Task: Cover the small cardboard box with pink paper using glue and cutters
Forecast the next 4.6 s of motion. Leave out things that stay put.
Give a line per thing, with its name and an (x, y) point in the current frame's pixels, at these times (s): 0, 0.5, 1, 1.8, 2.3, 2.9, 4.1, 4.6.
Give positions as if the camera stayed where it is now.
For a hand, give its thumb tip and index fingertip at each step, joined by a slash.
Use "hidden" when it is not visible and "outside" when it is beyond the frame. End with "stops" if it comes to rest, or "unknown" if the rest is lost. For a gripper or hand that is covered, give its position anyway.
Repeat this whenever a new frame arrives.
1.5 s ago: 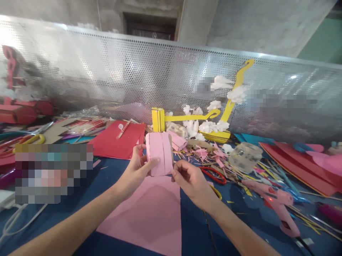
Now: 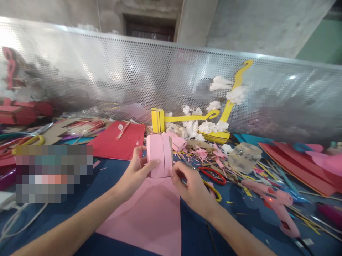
small pink paper-covered cardboard box: (160, 156) (160, 156) (160, 156) (154, 166) (153, 167) (160, 178) (164, 177) (163, 173)
left hand: (161, 158)/(149, 150) (161, 159)/(149, 151) (161, 159)/(149, 151) (161, 161)/(152, 141) (162, 164)/(153, 149) (172, 181)/(165, 160) (171, 195)/(164, 155) (172, 187)/(166, 154)
right hand: (171, 171)/(175, 180) (171, 172)/(176, 181) (170, 173)/(175, 181) (160, 183)/(161, 161) (159, 186)/(158, 164) (175, 170)/(173, 169) (166, 181)/(172, 153) (165, 182)/(170, 155)

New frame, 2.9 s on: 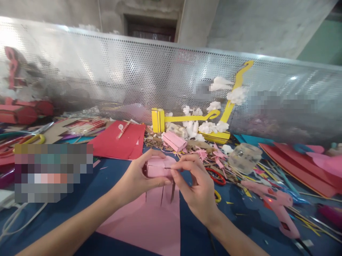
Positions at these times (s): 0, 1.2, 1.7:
left hand: (172, 181)/(165, 159) (171, 195)/(164, 154) (172, 187)/(165, 154)
right hand: (175, 170)/(173, 169) (166, 181)/(172, 153) (165, 182)/(169, 155)

